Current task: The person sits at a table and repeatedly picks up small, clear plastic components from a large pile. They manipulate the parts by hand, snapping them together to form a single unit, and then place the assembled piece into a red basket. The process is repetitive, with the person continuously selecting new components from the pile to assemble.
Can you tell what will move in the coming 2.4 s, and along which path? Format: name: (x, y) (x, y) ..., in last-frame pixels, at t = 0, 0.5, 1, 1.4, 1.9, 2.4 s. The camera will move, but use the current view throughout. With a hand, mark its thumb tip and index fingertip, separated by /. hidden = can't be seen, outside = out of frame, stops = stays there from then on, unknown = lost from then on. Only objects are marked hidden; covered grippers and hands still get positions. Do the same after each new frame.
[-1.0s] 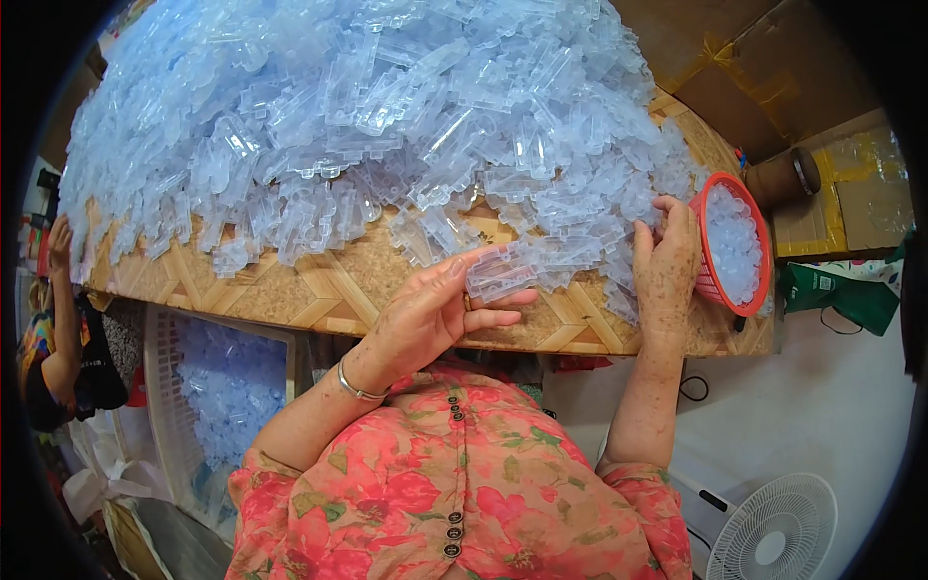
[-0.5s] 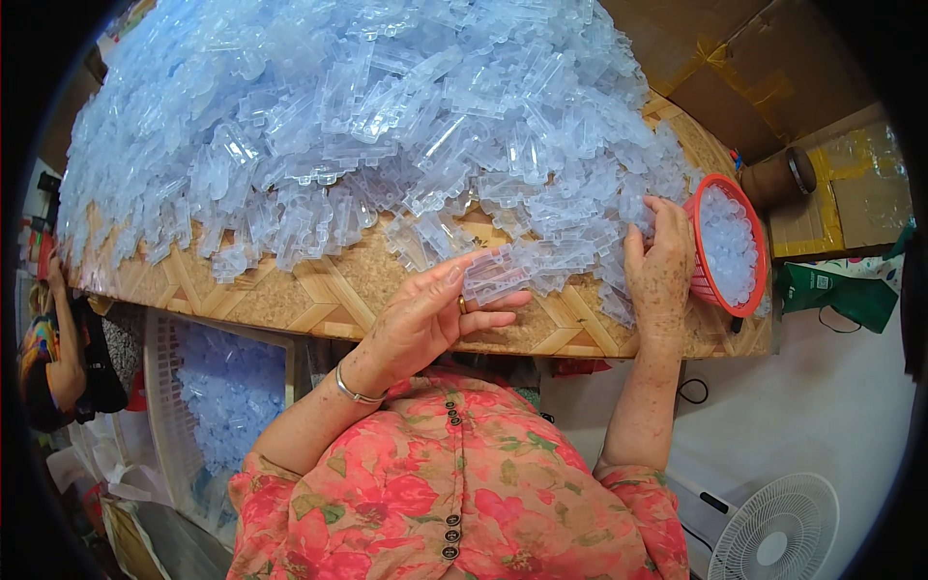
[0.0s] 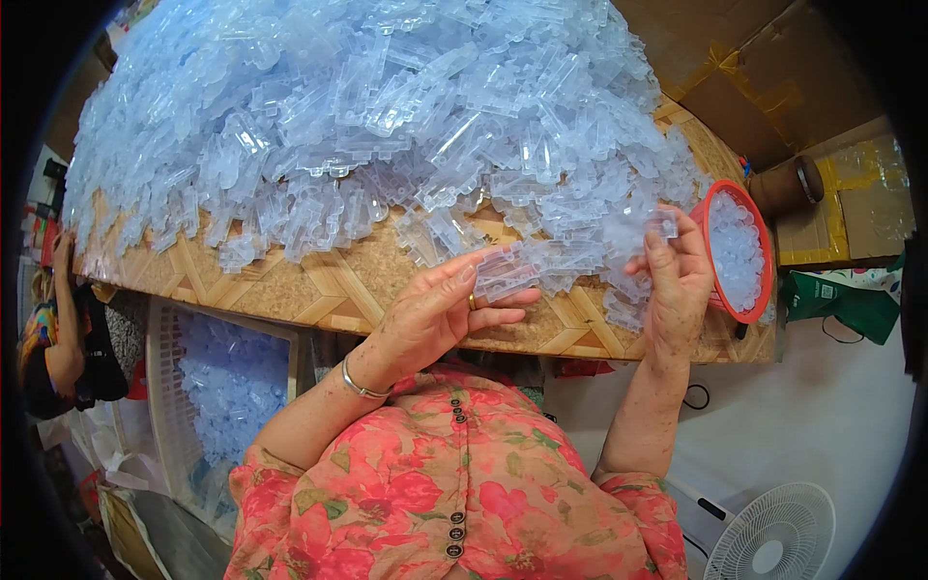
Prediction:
clear plastic piece: (641, 229) (523, 262) hidden hidden hidden hidden
left hand: (475, 265)/(512, 247) (502, 299)/(510, 235) (496, 292)/(507, 236) (483, 274)/(506, 229) stops
right hand: (644, 231)/(654, 205) (535, 258)/(540, 233) (503, 308)/(530, 222) (538, 290)/(525, 228) (501, 306)/(514, 233) (539, 288)/(521, 228)

